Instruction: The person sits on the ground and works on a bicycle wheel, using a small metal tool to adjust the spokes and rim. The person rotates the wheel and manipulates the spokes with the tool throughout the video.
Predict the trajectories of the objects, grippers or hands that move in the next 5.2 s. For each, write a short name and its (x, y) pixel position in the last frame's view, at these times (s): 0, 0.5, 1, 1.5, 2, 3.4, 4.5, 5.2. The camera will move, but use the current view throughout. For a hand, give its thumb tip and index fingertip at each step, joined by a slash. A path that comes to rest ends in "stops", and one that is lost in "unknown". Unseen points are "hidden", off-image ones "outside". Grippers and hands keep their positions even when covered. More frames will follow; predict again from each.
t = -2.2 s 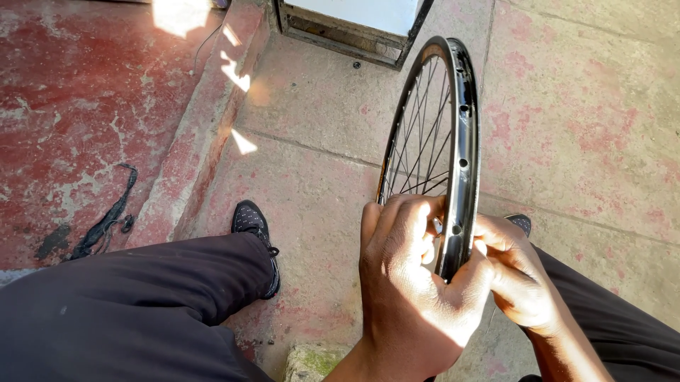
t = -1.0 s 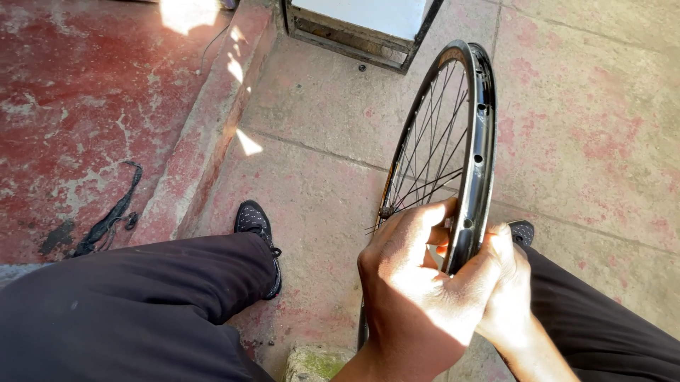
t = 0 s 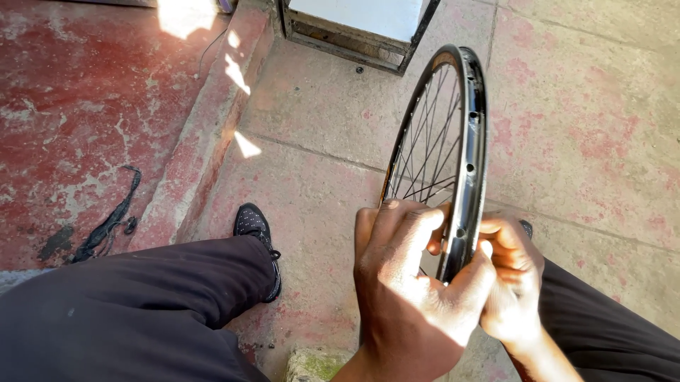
black spoked bicycle wheel: (430, 189) (435, 198) (429, 195) (438, 198) (430, 185) (446, 195) (439, 179) (443, 188)
left hand: (477, 253)/(460, 229) (488, 263)/(470, 233) (486, 255)/(463, 218) (500, 264)/(479, 237) (475, 246)/(461, 233) (473, 276)/(489, 194) (480, 265)/(454, 204) (470, 272)/(460, 208)
right hand: (474, 244)/(460, 237) (462, 245)/(447, 231) (457, 258)/(465, 245) (472, 230)/(472, 219) (455, 247)/(450, 251) (471, 228)/(488, 209) (455, 227)/(442, 211) (459, 247)/(484, 202)

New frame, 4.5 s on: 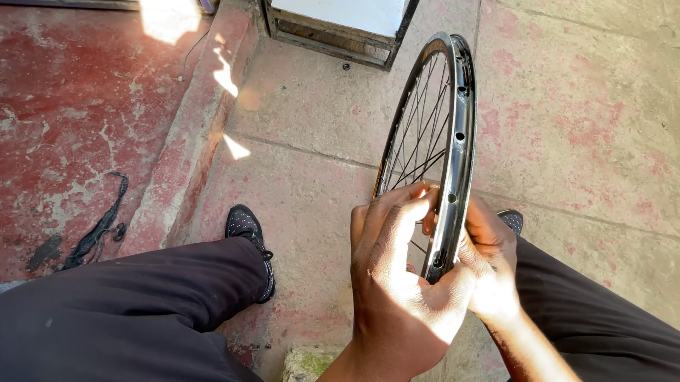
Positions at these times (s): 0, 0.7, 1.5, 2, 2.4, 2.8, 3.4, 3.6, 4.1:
black spoked bicycle wheel: (423, 176) (427, 184) (434, 189) (431, 188) (430, 190) (430, 188) (425, 180) (426, 186) (428, 177)
left hand: (464, 261)/(436, 200) (455, 268)/(443, 204) (471, 272)/(465, 222) (463, 268)/(453, 215) (472, 277)/(460, 223) (469, 274)/(452, 206) (462, 259)/(439, 202) (461, 268)/(449, 209) (453, 270)/(432, 189)
right hand: (443, 223)/(430, 208) (448, 243)/(470, 197) (465, 211)/(472, 188) (434, 242)/(458, 213) (457, 225)/(441, 215) (434, 247)/(470, 198) (442, 225)/(438, 204) (452, 211)/(439, 205) (444, 246)/(465, 213)

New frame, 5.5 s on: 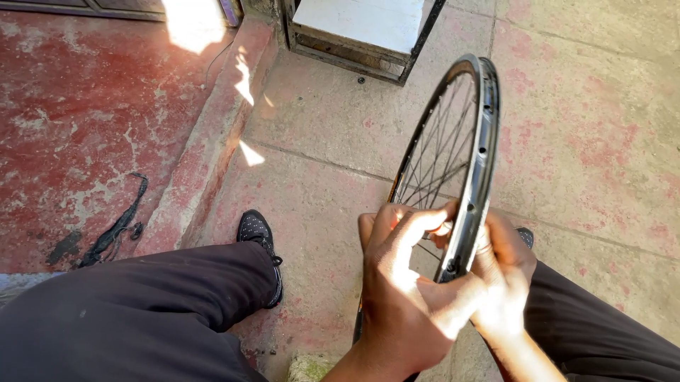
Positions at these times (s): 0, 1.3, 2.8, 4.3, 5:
black spoked bicycle wheel: (440, 193) (439, 186) (446, 204) (448, 196) (443, 209)
left hand: (472, 279)/(455, 223) (468, 275)/(453, 203) (487, 294)/(474, 227) (479, 281)/(469, 225) (467, 321)/(467, 277)
right hand: (467, 229)/(455, 211) (459, 241)/(459, 209) (475, 237)/(478, 201) (462, 231)/(447, 224) (522, 203)/(501, 207)

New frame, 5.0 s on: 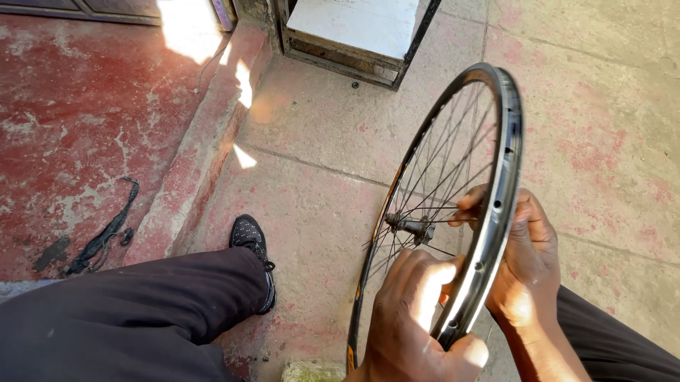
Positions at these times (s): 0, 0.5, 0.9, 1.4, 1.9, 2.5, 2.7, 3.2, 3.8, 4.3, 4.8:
black spoked bicycle wheel: (438, 216) (437, 211) (436, 212) (434, 209) (433, 200) (433, 200) (430, 198) (428, 197) (427, 199) (428, 203) (427, 197)
small metal spoke wrench: hidden hidden (461, 228) (456, 225) (429, 223) (428, 226) (423, 221) (426, 219) (430, 218) (431, 226) hidden
left hand: (462, 332)/(462, 287) (462, 304)/(463, 244) (484, 288)/(438, 290) (465, 287)/(456, 265) (462, 277)/(452, 225) (458, 279)/(459, 223) (460, 278)/(446, 218) (458, 275)/(447, 213) (461, 279)/(451, 223) (461, 287)/(458, 216) (463, 280)/(452, 221)
right hand: (517, 210)/(496, 214) (490, 213)/(471, 205) (460, 227)/(453, 221) (449, 234)/(464, 219) (465, 236)/(439, 221) (463, 233)/(431, 214) (456, 238)/(430, 208) (461, 226)/(433, 215) (467, 235)/(441, 207) (454, 225)/(456, 213) (455, 256)/(430, 213)

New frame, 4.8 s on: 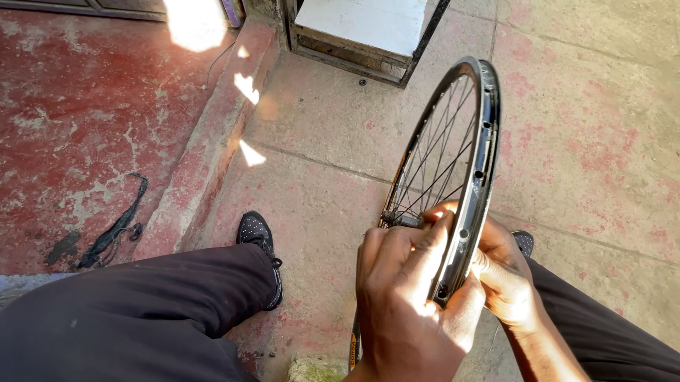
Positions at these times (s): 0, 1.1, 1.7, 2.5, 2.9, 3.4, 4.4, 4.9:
black spoked bicycle wheel: (433, 196) (444, 202) (449, 200) (437, 191) (427, 187) (426, 190) (437, 195) (437, 187)
left hand: (468, 279)/(459, 220) (465, 278)/(467, 233) (469, 280)/(466, 224) (456, 276)/(449, 209) (452, 263)/(438, 199) (440, 269)/(428, 209) (448, 274)/(438, 224) (442, 270)/(430, 214)
right hand: (461, 255)/(437, 213) (473, 233)/(443, 218) (467, 235)/(454, 211) (437, 250)/(435, 207) (429, 249)/(429, 204) (428, 244)/(424, 206) (445, 215)/(424, 204) (443, 217)/(413, 212)

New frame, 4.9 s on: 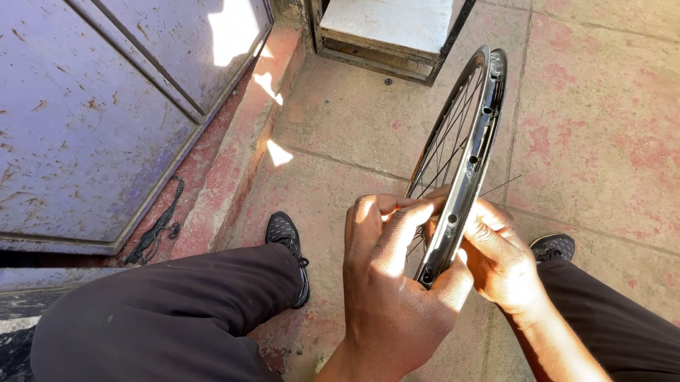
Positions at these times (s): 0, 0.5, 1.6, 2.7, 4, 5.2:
black spoked bicycle wheel: (450, 183) (446, 175) (415, 191) (443, 187) (433, 190) (430, 189)
left hand: (451, 264)/(438, 209) (448, 257)/(439, 208) (430, 247)/(420, 193) (448, 244)/(451, 190) (445, 236)/(438, 187) (442, 229)/(438, 189)
right hand: (460, 213)/(429, 209) (457, 230)/(429, 184) (431, 210)/(403, 204) (450, 211)/(420, 200) (435, 236)/(413, 201) (432, 227)/(414, 203)

